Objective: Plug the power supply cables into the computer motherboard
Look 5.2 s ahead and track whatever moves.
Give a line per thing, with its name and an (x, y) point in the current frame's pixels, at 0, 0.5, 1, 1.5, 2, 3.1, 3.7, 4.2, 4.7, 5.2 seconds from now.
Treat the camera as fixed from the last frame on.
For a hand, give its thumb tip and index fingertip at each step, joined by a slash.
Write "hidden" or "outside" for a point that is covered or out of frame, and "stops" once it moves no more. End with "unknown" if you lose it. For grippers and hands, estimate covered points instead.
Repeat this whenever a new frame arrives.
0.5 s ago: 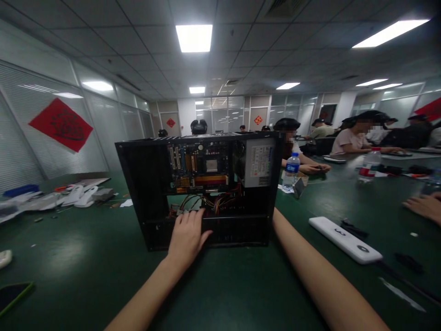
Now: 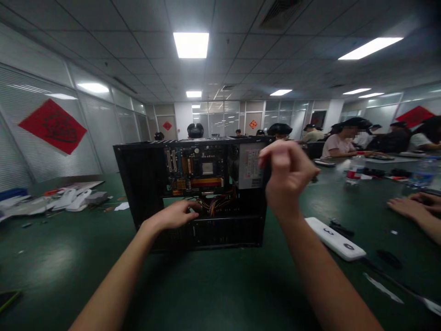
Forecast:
multicolored power cable bundle with black connector: (214, 204) (204, 203) (195, 209) (196, 195) (207, 205) (206, 186) (207, 187) (204, 188) (201, 194) (192, 188)
left hand: (199, 215)/(202, 210) (186, 196)/(188, 200) (187, 206)/(189, 197) (191, 199)/(192, 203) (177, 190)/(181, 189) unknown
right hand: (273, 148)/(260, 161) (204, 201)/(202, 202) (199, 210)/(197, 208) (201, 192)/(202, 192) (213, 219)/(217, 219) (206, 172)/(205, 175) (206, 174)/(204, 176) (197, 178)/(197, 183) (196, 192)/(198, 199) (203, 180)/(186, 172)

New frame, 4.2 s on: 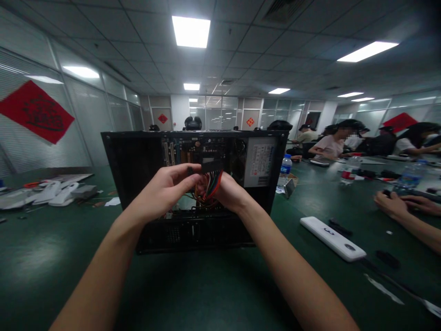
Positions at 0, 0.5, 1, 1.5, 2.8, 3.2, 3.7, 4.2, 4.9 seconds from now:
multicolored power cable bundle with black connector: (209, 185) (206, 190) (199, 184) (205, 187) (204, 201) (205, 203) (202, 203) (202, 203) (203, 200)
left hand: (204, 178)/(208, 170) (208, 184)/(211, 185) (198, 168)/(200, 167) (200, 178)/(201, 162) (191, 188)/(199, 183) (198, 195)/(201, 190) (198, 194)/(200, 192) stops
right hand: (200, 173)/(199, 179) (197, 189)/(199, 196) (208, 176)/(189, 166) (214, 174)/(198, 169) (215, 195)/(213, 195) (215, 198)/(212, 196) (213, 196)/(211, 195) (212, 194)/(209, 192) (212, 194)/(209, 190)

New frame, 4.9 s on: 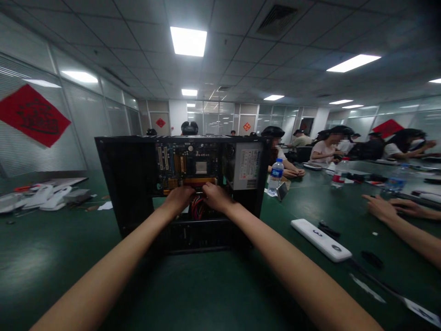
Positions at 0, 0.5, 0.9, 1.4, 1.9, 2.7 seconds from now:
left hand: (194, 196)/(196, 197) (196, 195)/(197, 197) (195, 195)/(197, 197) (196, 195)/(196, 196) (196, 196)/(197, 196) (174, 225)/(158, 226)
right hand: (205, 198)/(203, 194) (206, 196)/(204, 193) (208, 195)/(207, 194) (209, 195)/(208, 197) (210, 194)/(208, 194) (212, 223)/(230, 223)

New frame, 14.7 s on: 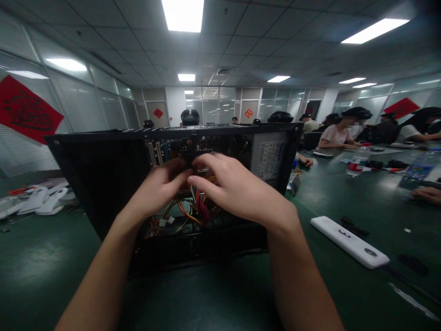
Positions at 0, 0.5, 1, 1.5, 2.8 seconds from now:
multicolored power cable bundle with black connector: (199, 201) (200, 197) (199, 195) (201, 193) (203, 210)
left hand: (194, 174)/(197, 170) (188, 179)/(192, 165) (185, 189)/(185, 162) (186, 181)/(189, 160) (198, 199)/(201, 197)
right hand: (191, 181)/(190, 172) (191, 176)/(181, 156) (194, 174)/(184, 154) (191, 168)/(181, 151) (213, 199)/(211, 199)

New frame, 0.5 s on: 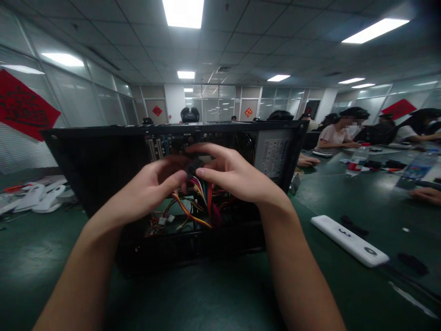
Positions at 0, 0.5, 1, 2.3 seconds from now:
multicolored power cable bundle with black connector: (202, 195) (201, 193) (203, 191) (203, 208)
left hand: (190, 176)/(193, 163) (187, 187)/(187, 159) (188, 179)/(191, 157) (198, 197)/(201, 195)
right hand: (193, 173)/(183, 152) (197, 171)/(186, 151) (194, 165)/(183, 147) (214, 198)/(211, 197)

